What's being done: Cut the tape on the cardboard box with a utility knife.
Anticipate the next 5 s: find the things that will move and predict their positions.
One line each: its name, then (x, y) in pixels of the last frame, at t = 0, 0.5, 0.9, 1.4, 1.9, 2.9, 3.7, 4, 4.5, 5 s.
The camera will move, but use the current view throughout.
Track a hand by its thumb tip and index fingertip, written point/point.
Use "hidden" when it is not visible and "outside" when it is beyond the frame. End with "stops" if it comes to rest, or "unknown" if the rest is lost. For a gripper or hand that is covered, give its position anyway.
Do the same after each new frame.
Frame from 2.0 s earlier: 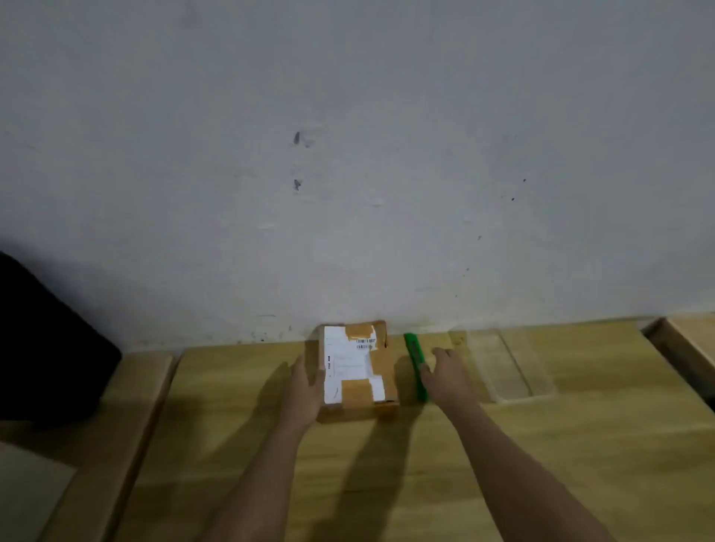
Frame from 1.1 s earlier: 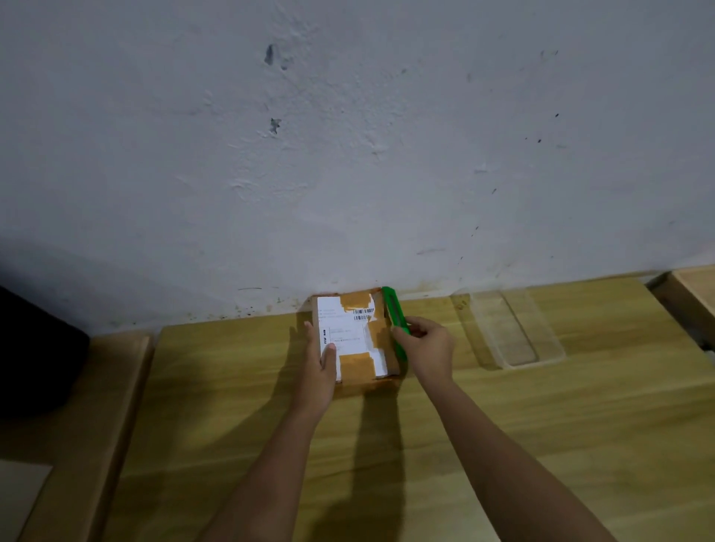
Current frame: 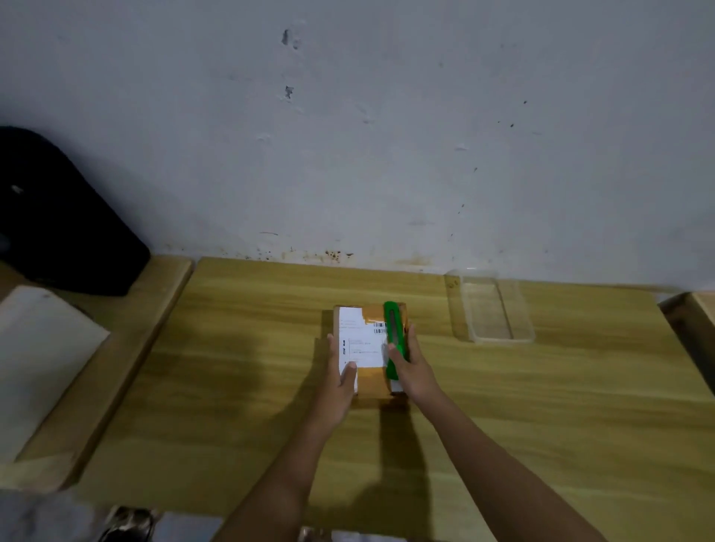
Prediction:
brown cardboard box with white label: (370, 351) (390, 402) (368, 377) (365, 376) (368, 377) (372, 377) (421, 392) (420, 386) stops
green utility knife: (395, 336) (438, 377) (444, 353) (433, 358) (426, 359) (468, 397) (488, 392) (481, 387) (465, 368) (485, 393)
left hand: (357, 360)/(333, 332) (386, 437)/(339, 428) (323, 373)/(305, 352) (337, 374)/(309, 349) (341, 376)/(313, 351) (344, 378)/(308, 359) (434, 443)/(381, 397) (445, 435)/(383, 375) (443, 429)/(380, 373) (446, 428)/(383, 374)
right hand: (388, 341)/(412, 321) (443, 395)/(444, 363) (457, 379)/(450, 340) (442, 366)/(437, 347) (432, 367)/(422, 341) (479, 410)/(467, 382) (501, 406)/(492, 379) (494, 398)/(482, 372) (479, 382)/(463, 362) (502, 406)/(485, 386)

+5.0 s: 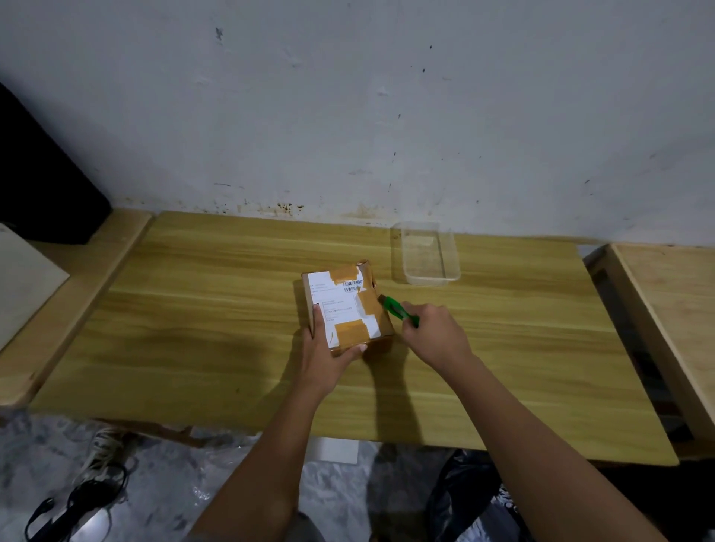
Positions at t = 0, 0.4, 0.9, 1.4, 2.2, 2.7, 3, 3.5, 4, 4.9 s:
brown cardboard box with white label: (347, 307) (347, 309) (350, 314) (323, 305) (330, 300) (329, 300) (328, 300) (328, 299) (329, 302) (317, 277)
green utility knife: (398, 310) (414, 324) (395, 298) (407, 306) (383, 289) (383, 292) (380, 291) (388, 316) (409, 304) (391, 288)
left hand: (365, 341)/(313, 299) (368, 340)/(312, 304) (333, 293)/(310, 266) (303, 313)/(281, 297) (339, 328)/(289, 289) (339, 326)/(288, 290) (339, 327)/(288, 291) (340, 325)/(287, 292) (327, 326)/(282, 321) (302, 261)/(276, 252)
right hand: (409, 317)/(400, 305) (425, 333)/(417, 312) (402, 304)/(400, 285) (414, 312)/(410, 294) (389, 298)/(383, 287) (388, 302)/(385, 290) (385, 300)/(382, 292) (393, 325)/(389, 313) (407, 315)/(411, 294) (388, 288)/(397, 271)

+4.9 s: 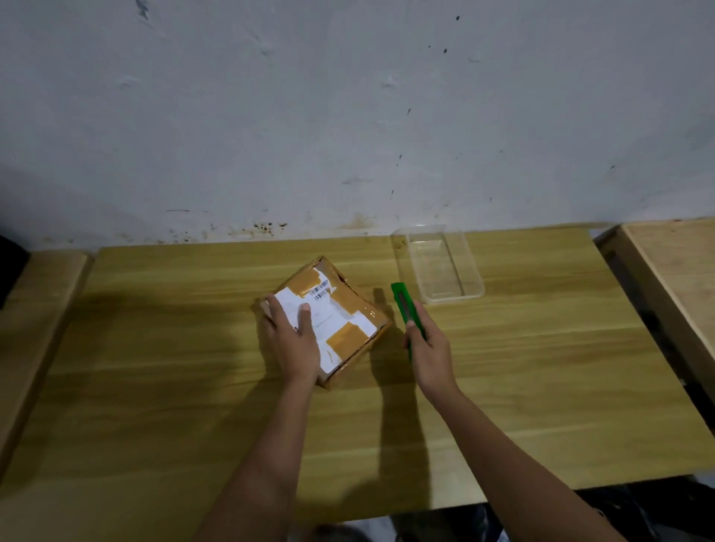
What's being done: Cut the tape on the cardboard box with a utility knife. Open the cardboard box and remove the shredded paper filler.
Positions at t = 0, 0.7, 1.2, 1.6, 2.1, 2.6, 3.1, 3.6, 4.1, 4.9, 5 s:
brown cardboard box with white label: (324, 320) (312, 317) (312, 316) (313, 316) (313, 361) (341, 353) (346, 355) (345, 360) (346, 340) stops
green utility knife: (407, 312) (377, 263) (376, 253) (375, 259) stops
left hand: (303, 304)/(267, 295) (289, 291)/(265, 264) (292, 289)/(267, 261) (277, 306)/(265, 279) (250, 368)/(248, 356) (286, 335)/(292, 325) (286, 337)/(290, 325) (286, 341)/(287, 324) (287, 338)/(283, 323) (346, 380)/(334, 319) (347, 390)/(333, 320)
right hand: (412, 323)/(417, 298) (376, 272)/(385, 254) (373, 261)/(386, 244) (336, 252)/(329, 247) (379, 347)/(383, 351) (380, 381)/(376, 375) (371, 390)/(367, 377) (376, 367)/(373, 364) (366, 254)/(370, 220) (359, 387)/(356, 323) (364, 394)/(357, 321)

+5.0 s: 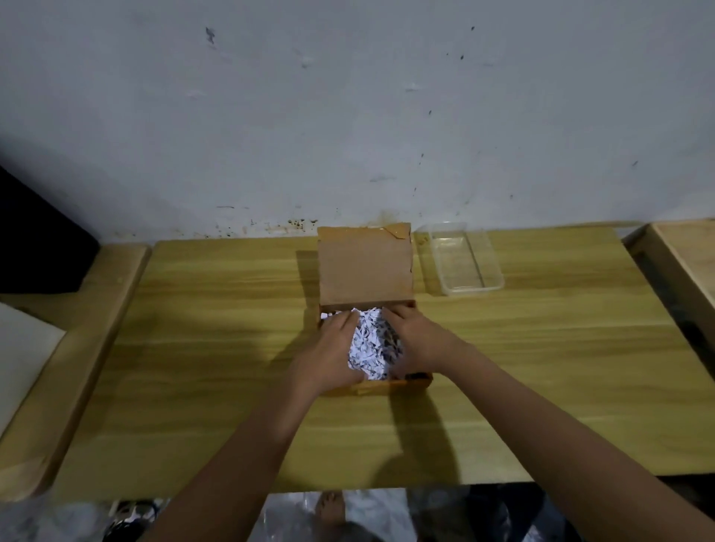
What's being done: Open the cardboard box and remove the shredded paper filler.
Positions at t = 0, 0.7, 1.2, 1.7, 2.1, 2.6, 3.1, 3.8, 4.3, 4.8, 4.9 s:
bunch of white shredded paper: (373, 343) (371, 356) (370, 358) (366, 344) (364, 340) (379, 337) (448, 300) (547, 374) (550, 383) stops
left hand: (369, 367)/(357, 304) (373, 372)/(363, 338) (366, 360)/(365, 351) (362, 355)/(356, 325) (360, 351)/(355, 314) (376, 355)/(372, 305) (455, 322)/(449, 273) (549, 401)/(549, 352) (543, 405)/(544, 343) (489, 341)/(486, 326) (449, 342)/(451, 336)
right hand: (385, 373)/(380, 307) (371, 366)/(376, 325) (370, 366)/(377, 346) (364, 357)/(375, 322) (360, 355)/(374, 318) (378, 359)/(383, 306) (448, 326)/(456, 277) (553, 396)/(555, 358) (576, 411)/(575, 352) (533, 343)/(518, 324) (472, 345)/(457, 327)

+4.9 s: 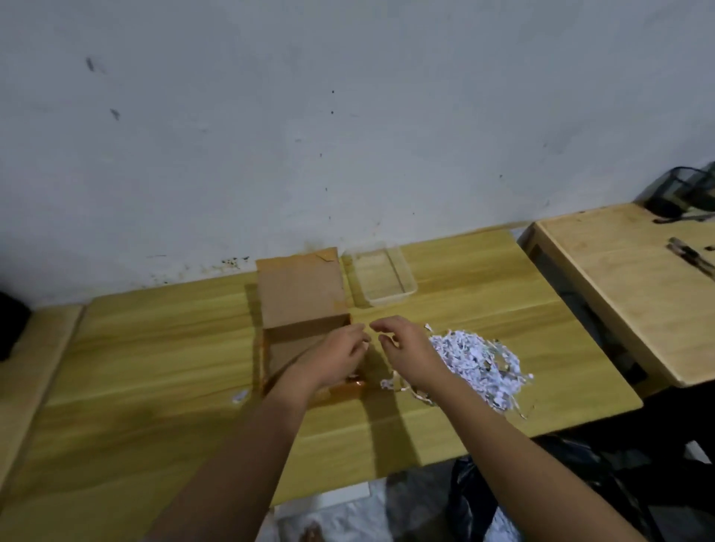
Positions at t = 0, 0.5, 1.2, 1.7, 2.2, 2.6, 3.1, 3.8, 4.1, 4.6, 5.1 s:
small clump of white paper scraps: hidden hidden (310, 356) (301, 357) (293, 361) (290, 362) (298, 355) (289, 380) (351, 325) (439, 341) hidden
left hand: (364, 342)/(369, 338) (271, 334)/(260, 316) (263, 340)/(261, 319) (264, 340)/(261, 319) (265, 341)/(262, 319) (264, 339)/(262, 318) (265, 341)/(264, 320) (264, 339)/(262, 318) (265, 341)/(262, 321) stops
right hand: (382, 341)/(370, 328) (325, 362)/(322, 340) (319, 364)/(311, 339) (318, 362)/(311, 341) (308, 350)/(292, 353) (317, 368)/(301, 378) (298, 369)/(303, 337) (302, 369)/(291, 374) (353, 327)/(345, 325) (433, 343)/(433, 331) (444, 344)/(434, 339)

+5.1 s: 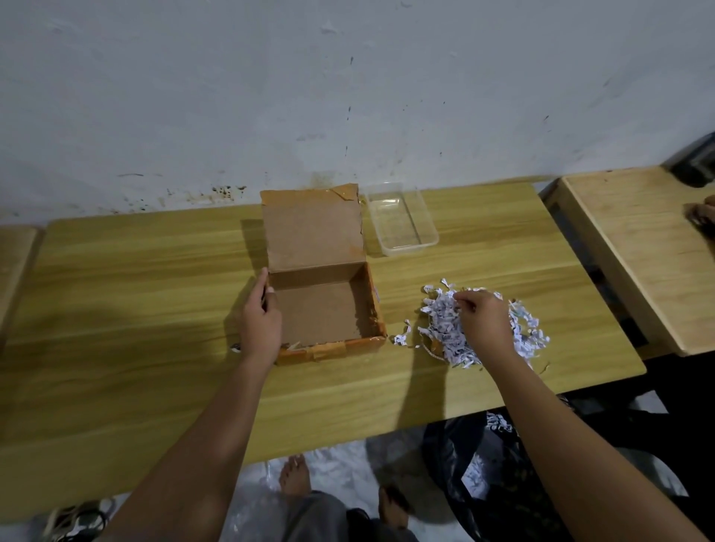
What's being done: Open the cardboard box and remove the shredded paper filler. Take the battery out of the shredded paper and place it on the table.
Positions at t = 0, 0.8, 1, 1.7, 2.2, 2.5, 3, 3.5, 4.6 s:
left hand: (269, 288)/(263, 266) (246, 320)/(243, 296) (245, 346)/(238, 324) (326, 412)/(309, 393) (448, 335)/(429, 311) (462, 325)/(456, 299) (481, 315)/(477, 286) (446, 318)/(440, 283) (455, 325)/(453, 291)
right hand: (468, 303)/(456, 296) (394, 338)/(390, 307) (389, 336)/(389, 308) (398, 351)/(394, 320) (487, 327)/(475, 306) (501, 326)/(493, 305) (514, 324)/(515, 291) (552, 317)/(545, 297) (532, 336)/(527, 309)

